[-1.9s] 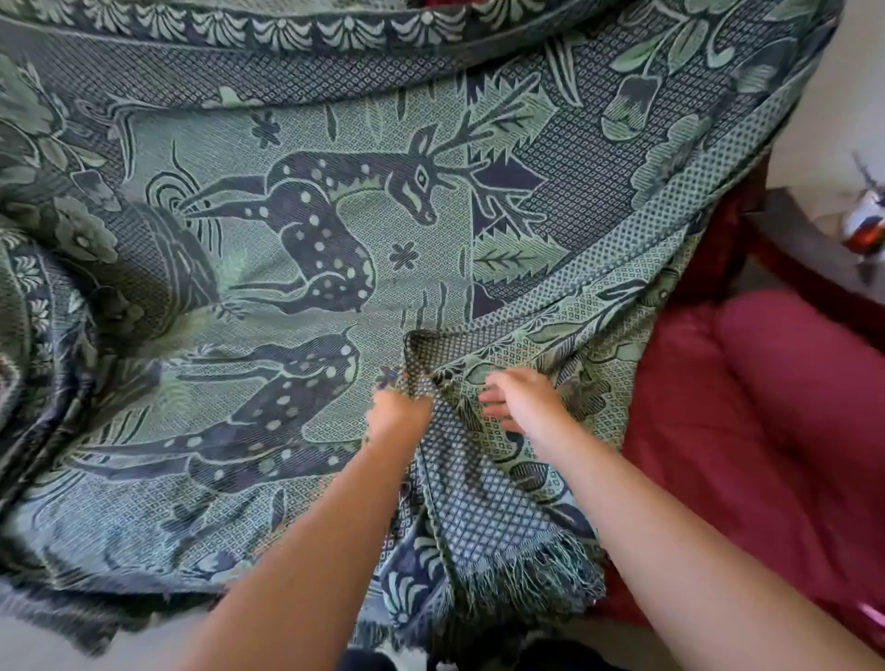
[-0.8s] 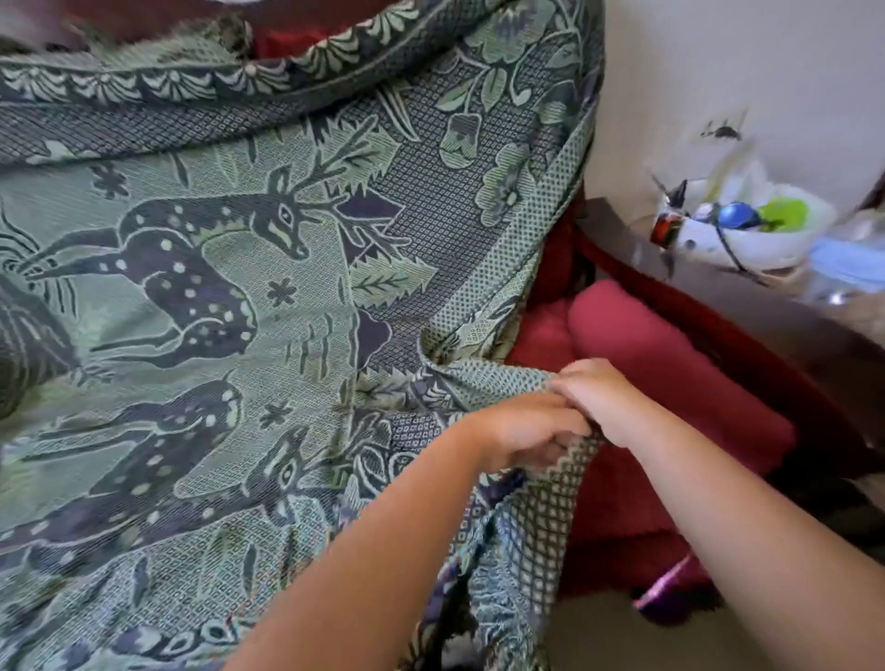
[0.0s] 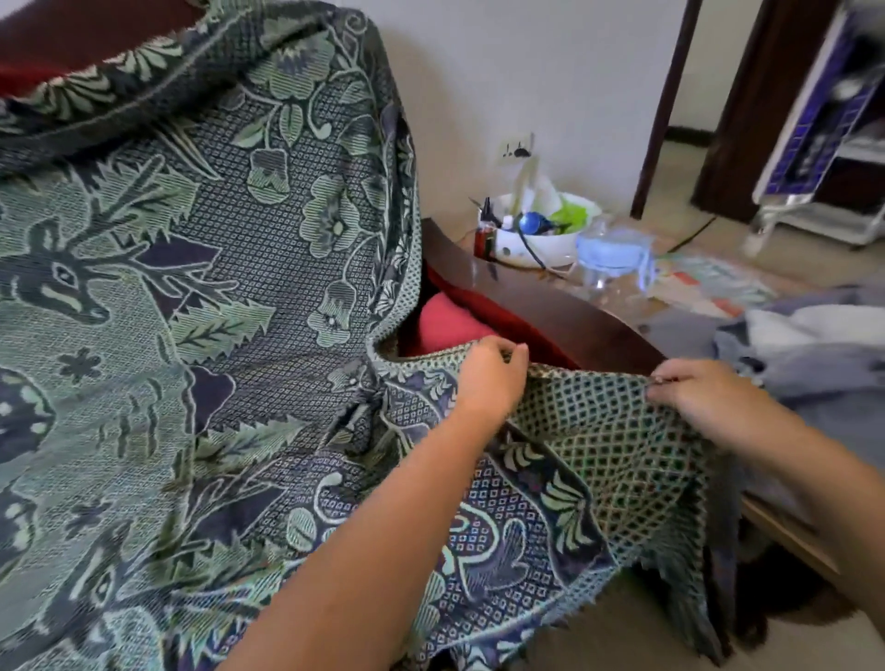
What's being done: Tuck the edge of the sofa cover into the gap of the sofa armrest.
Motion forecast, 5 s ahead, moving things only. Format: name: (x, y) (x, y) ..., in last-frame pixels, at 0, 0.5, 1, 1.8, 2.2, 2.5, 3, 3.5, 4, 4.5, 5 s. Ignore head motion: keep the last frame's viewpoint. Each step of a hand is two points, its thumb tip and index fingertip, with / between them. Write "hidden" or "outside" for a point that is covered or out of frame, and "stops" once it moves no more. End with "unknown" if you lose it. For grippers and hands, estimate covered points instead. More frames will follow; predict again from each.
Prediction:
green and navy deer-patterned sofa cover: (152, 429) (202, 386) (253, 357) (277, 352) (244, 369) (95, 439) stops
left hand: (518, 341)/(516, 351) (631, 308)/(660, 301) (551, 304)/(553, 285) (590, 312)/(578, 293) (574, 327)/(566, 308) (426, 308)/(430, 300) outside unknown
right hand: (636, 390)/(643, 408) (617, 346)/(619, 358) (708, 335)/(706, 360) (684, 338)/(687, 330) (583, 347)/(594, 336) (451, 318)/(441, 319) outside unknown

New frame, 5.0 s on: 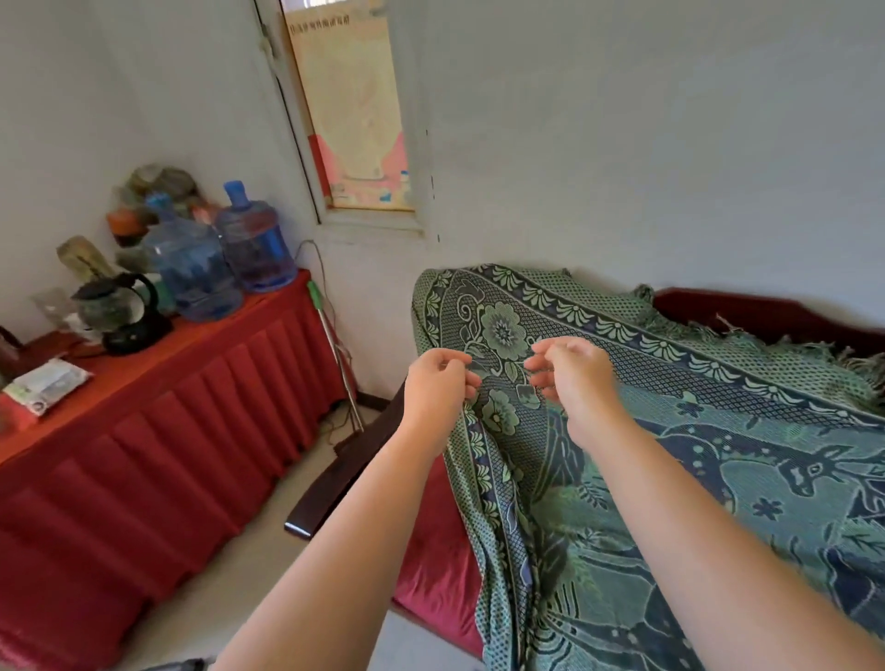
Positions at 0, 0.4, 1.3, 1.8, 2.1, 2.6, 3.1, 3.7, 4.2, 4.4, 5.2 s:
green and navy deer-patterned sofa cover: (719, 512) (719, 512) (719, 512) (719, 512) (719, 512) (719, 512) (723, 532) (716, 541) (649, 524) (608, 510) (536, 477)
left hand: (447, 368)/(470, 362) (405, 311)/(423, 306) (366, 346)/(380, 343) (416, 429)/(423, 432) (443, 469)/(445, 477) (472, 547)/(468, 555) (489, 587)/(489, 588) (464, 563)/(460, 549) (403, 507)/(404, 508) (376, 491)/(381, 493) (309, 479)/(302, 490)
right hand: (551, 354)/(532, 347) (486, 305)/(468, 298) (410, 350)/(394, 343) (445, 447)/(430, 439) (462, 490)/(451, 483) (484, 560)/(475, 555) (500, 588)/(491, 581) (467, 556)/(459, 555) (401, 507)/(399, 505) (382, 495)/(383, 492) (314, 483)/(319, 470)

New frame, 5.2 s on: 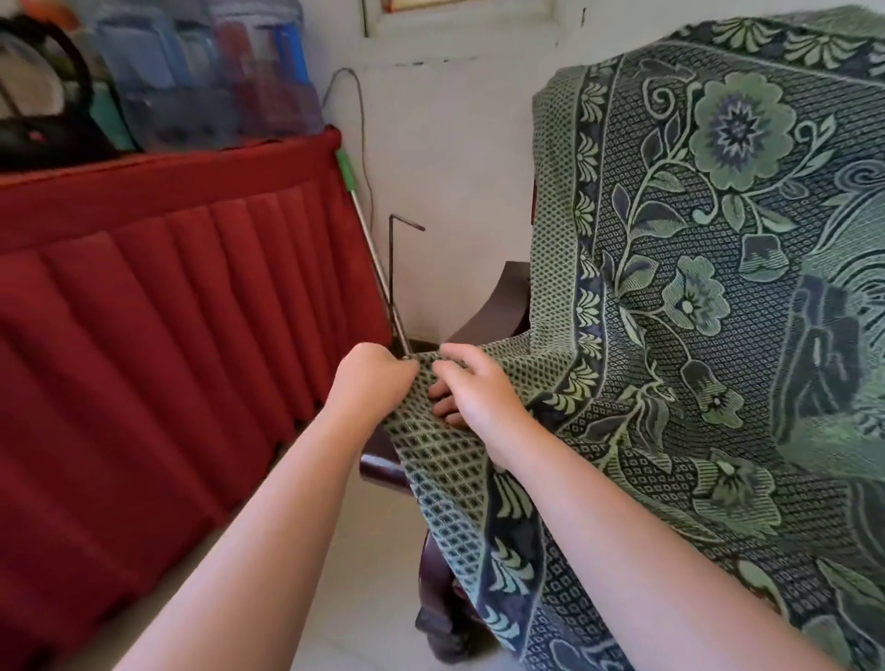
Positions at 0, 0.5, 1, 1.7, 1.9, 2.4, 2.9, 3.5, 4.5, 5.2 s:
green and navy deer-patterned sofa cover: (774, 401) (740, 414) (826, 434) (877, 449) (863, 437) (859, 450) (804, 442) (816, 431) stops
left hand: (411, 360)/(401, 382) (410, 414)/(381, 445) (494, 367)/(467, 359) (494, 342)/(490, 335) (492, 331)/(484, 331) (513, 345)/(496, 332) (502, 337)/(497, 331) (512, 320)/(504, 337) (478, 335)/(472, 343) (465, 332)/(464, 341)
right hand: (436, 356)/(434, 340) (428, 380)/(419, 366) (508, 369)/(497, 354) (533, 340)/(525, 328) (517, 337)/(510, 328) (526, 353)/(523, 348) (502, 383)/(504, 385) (512, 329)/(510, 340) (480, 349)/(482, 345) (448, 377)/(458, 381)

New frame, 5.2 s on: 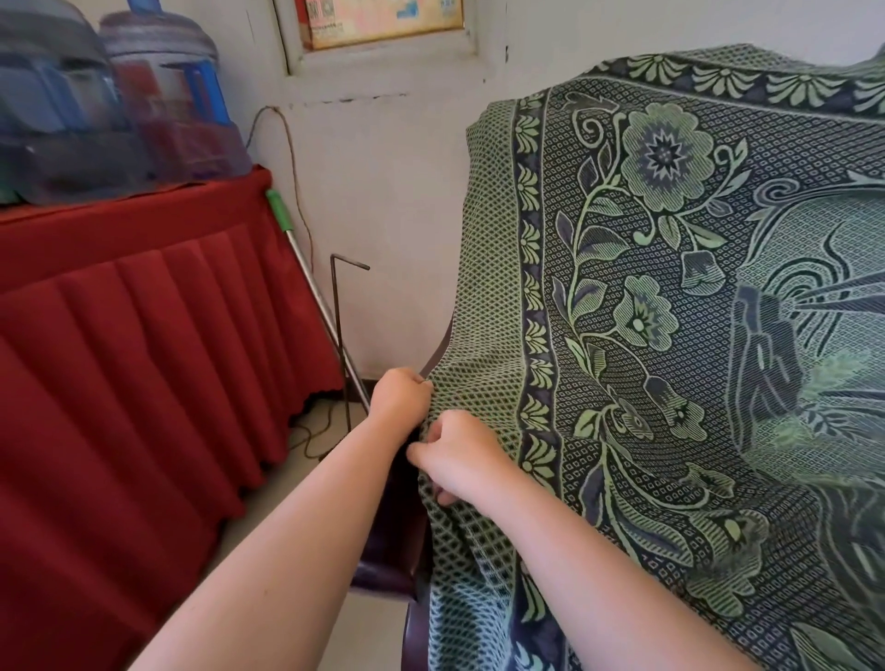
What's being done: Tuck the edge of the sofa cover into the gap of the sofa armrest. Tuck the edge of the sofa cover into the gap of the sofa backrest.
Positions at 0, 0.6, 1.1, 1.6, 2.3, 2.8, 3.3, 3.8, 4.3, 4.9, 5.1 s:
green and navy deer-patterned sofa cover: (774, 429) (777, 441) (798, 455) (799, 453) (802, 457) (800, 461) (831, 464) (867, 464) outside stops
left hand: (426, 380)/(426, 390) (417, 395)/(411, 416) (423, 384)/(418, 403) (415, 390)/(409, 408) (413, 389)/(409, 406) (406, 418)/(397, 422) (436, 429)/(439, 414) (443, 421)/(442, 421) (475, 380)/(483, 379) (573, 25)/outside outside
right hand: (414, 442)/(426, 447) (405, 481)/(428, 439) (423, 466)/(441, 473) (403, 526)/(421, 463) (392, 518)/(401, 478) (369, 535)/(364, 522) (379, 553)/(399, 510) (421, 499)/(420, 501) (509, 427)/(492, 426) outside outside

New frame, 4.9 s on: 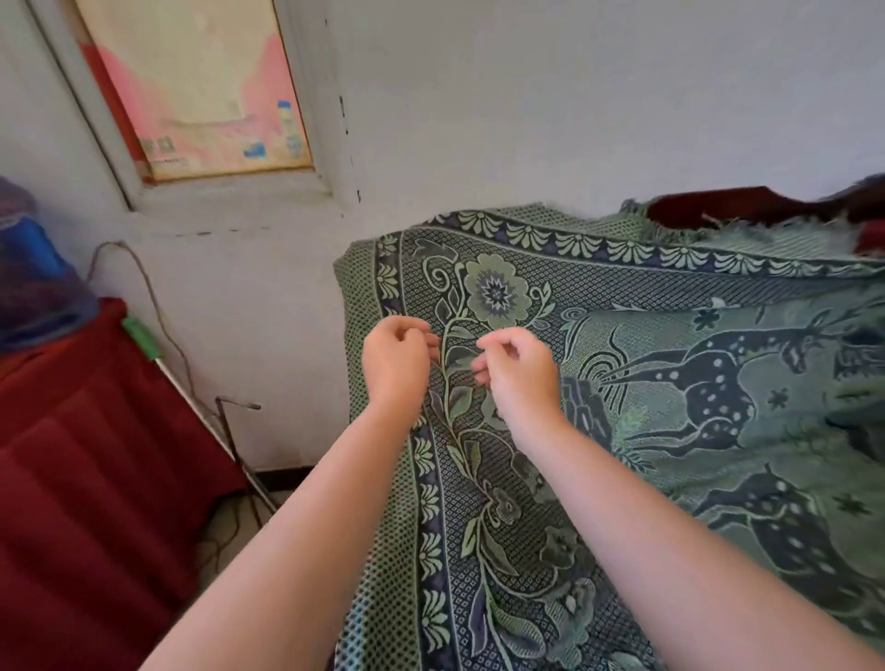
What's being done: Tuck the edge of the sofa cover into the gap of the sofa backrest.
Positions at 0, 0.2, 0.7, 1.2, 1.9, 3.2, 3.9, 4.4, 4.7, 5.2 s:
green and navy deer-patterned sofa cover: (740, 457) (740, 457) (740, 457) (740, 457) (740, 457) (740, 457) (760, 408) (776, 345) (798, 290) (793, 264)
left hand: (404, 340)/(431, 329) (393, 196)/(423, 169) outside outside outside outside (810, 232)/(799, 232) (789, 170)/(797, 168) (770, 136)/(772, 135) (742, 161)/(735, 161)
right hand: (490, 343)/(474, 343) (519, 157)/(497, 146) outside outside outside outside (837, 224)/(826, 221) (837, 197)/(836, 207) (828, 142)/(817, 146) (782, 165)/(767, 162)

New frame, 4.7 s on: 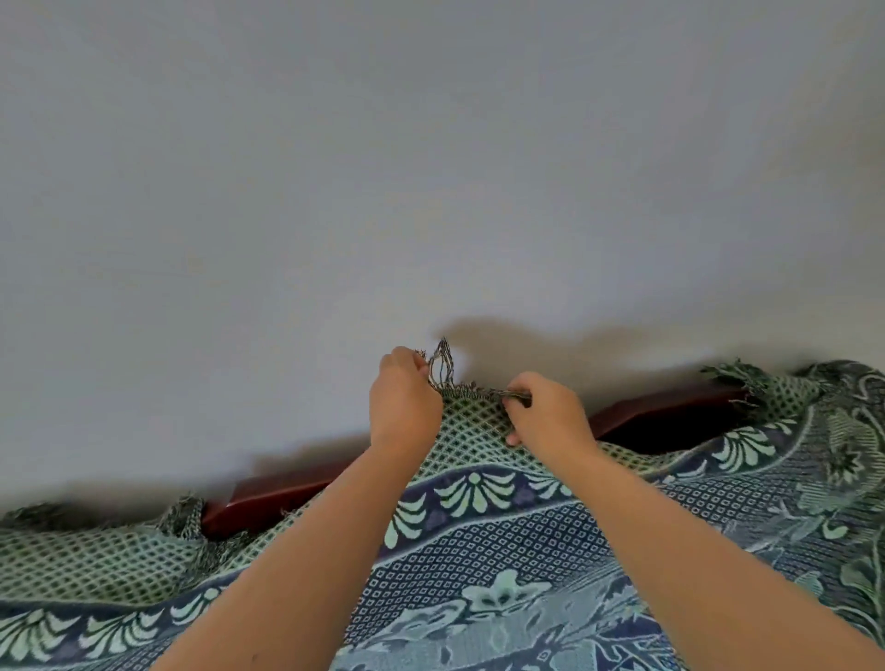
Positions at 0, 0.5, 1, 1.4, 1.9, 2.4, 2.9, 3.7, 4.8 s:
green and navy deer-patterned sofa cover: (491, 629) (485, 580) (621, 543) (665, 515) (664, 506) (684, 479) (695, 477) (672, 490) (655, 498)
left hand: (415, 376)/(423, 370) (400, 395)/(404, 380) (608, 393)/(594, 395) (661, 392)/(644, 390) (659, 379)/(648, 384) (695, 389)/(674, 385) (685, 371)/(677, 385) (695, 393)/(663, 386) (621, 390)/(628, 360)
right hand: (508, 394)/(501, 389) (468, 398)/(462, 376) (652, 371)/(639, 372) (727, 388)/(745, 379) (763, 381)/(764, 388) (766, 299)/(757, 309) (759, 298)/(761, 287) (706, 378)/(695, 383) (669, 381)/(657, 374)

